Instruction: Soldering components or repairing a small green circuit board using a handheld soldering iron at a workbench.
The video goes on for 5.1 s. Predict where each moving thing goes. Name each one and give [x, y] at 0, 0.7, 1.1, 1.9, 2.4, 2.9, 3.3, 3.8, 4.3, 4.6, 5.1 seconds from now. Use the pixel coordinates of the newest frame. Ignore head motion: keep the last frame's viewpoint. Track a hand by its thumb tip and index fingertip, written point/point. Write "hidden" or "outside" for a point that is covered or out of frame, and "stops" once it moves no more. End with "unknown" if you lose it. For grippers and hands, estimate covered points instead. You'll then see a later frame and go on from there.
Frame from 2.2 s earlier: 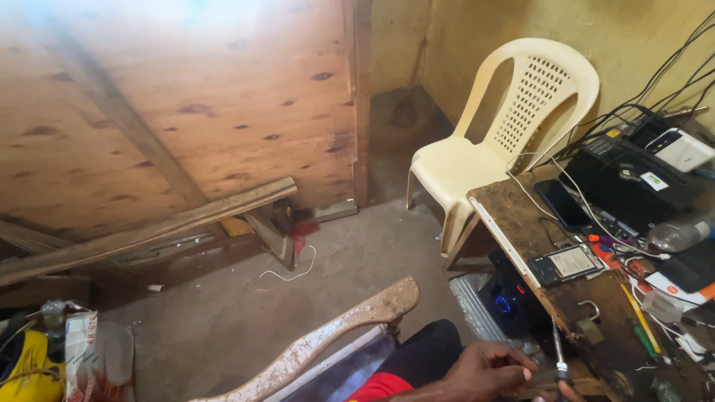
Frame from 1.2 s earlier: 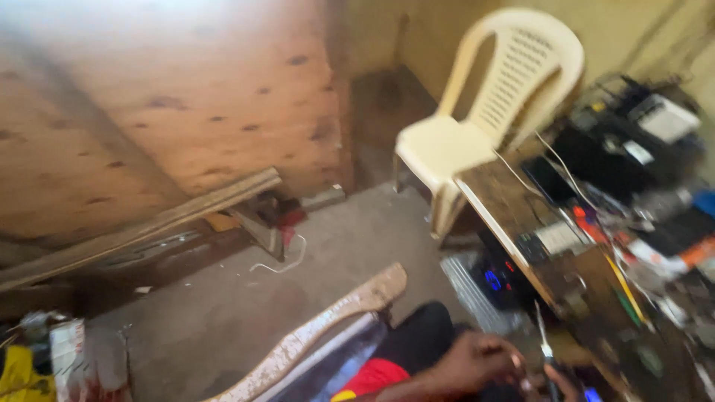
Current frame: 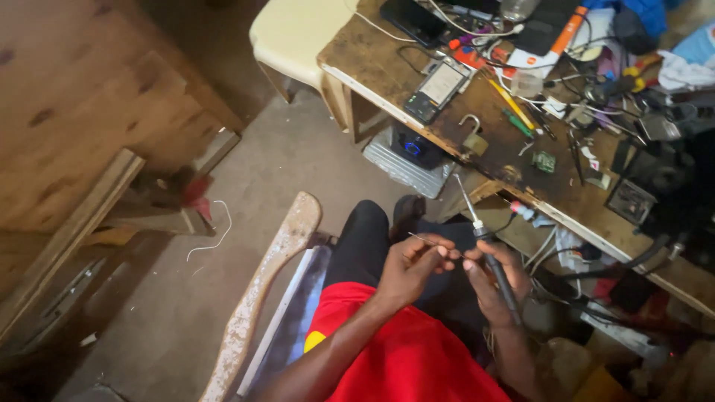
black-handled soldering iron: [488, 251] [594, 218] [613, 190] [622, 196] [614, 194] [606, 188] [603, 186] stops
thin piece of solder wire: [433, 246] [451, 262] [448, 263] [549, 142] [539, 141] stops
left hand: [445, 249]/[453, 244] [460, 269]/[462, 263] [455, 269]/[457, 265] [557, 145]/[552, 140] [549, 144]/[546, 142] [546, 144]/[547, 142] stops
right hand: [469, 263]/[481, 244] [588, 213]/[596, 199] [609, 189]/[613, 179] [613, 183]/[613, 183] [604, 183]/[608, 182] [594, 180]/[598, 177] [592, 179]/[594, 176] [588, 181]/[593, 175] stops

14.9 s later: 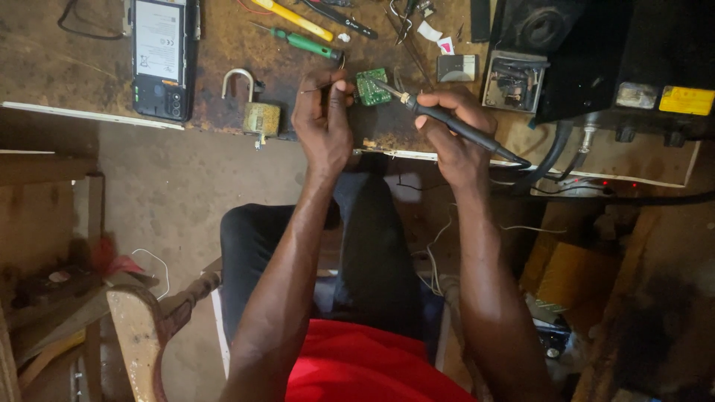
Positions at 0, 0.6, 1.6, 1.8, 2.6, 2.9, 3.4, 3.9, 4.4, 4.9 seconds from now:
black-handled soldering iron: [441, 116] [440, 116] [464, 101] [464, 101] [471, 101] [463, 100] [450, 110] stops
right hand: [419, 116]/[421, 101] [419, 116]/[420, 100] [459, 95]/[460, 87] [464, 93]/[462, 87] [481, 89]/[474, 90] [458, 95]/[460, 88] [429, 107]/[430, 94] [427, 108]/[426, 93] stops

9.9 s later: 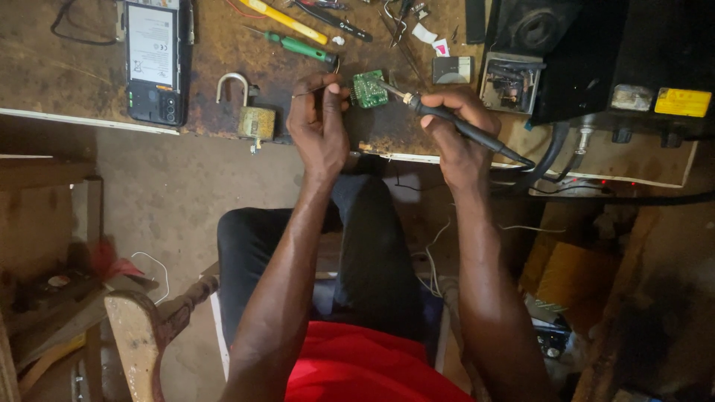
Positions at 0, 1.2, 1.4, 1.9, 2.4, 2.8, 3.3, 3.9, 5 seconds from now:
black-handled soldering iron: [449, 118] [461, 117] [461, 117] [456, 111] [454, 106] [451, 100] [461, 102] [447, 110] [451, 108]
thin piece of solder wire: [322, 89] [333, 92] [334, 93] [331, 95] [332, 92] [328, 89] hidden hidden [710, 110]
left hand: [331, 88]/[336, 80] [344, 89]/[348, 85] [345, 88]/[349, 89] [344, 87]/[345, 84] [345, 88]/[345, 83] [340, 89]/[347, 88] [403, 121]/[415, 109] [685, 92]/[714, 101] [658, 103]/[696, 90]
right hand: [426, 115]/[425, 101] [443, 114]/[437, 99] [443, 113]/[437, 98] [440, 109]/[439, 88] [437, 111]/[436, 86] [437, 107]/[436, 78] [450, 102]/[441, 76] [435, 111]/[426, 82] [444, 112]/[431, 77]

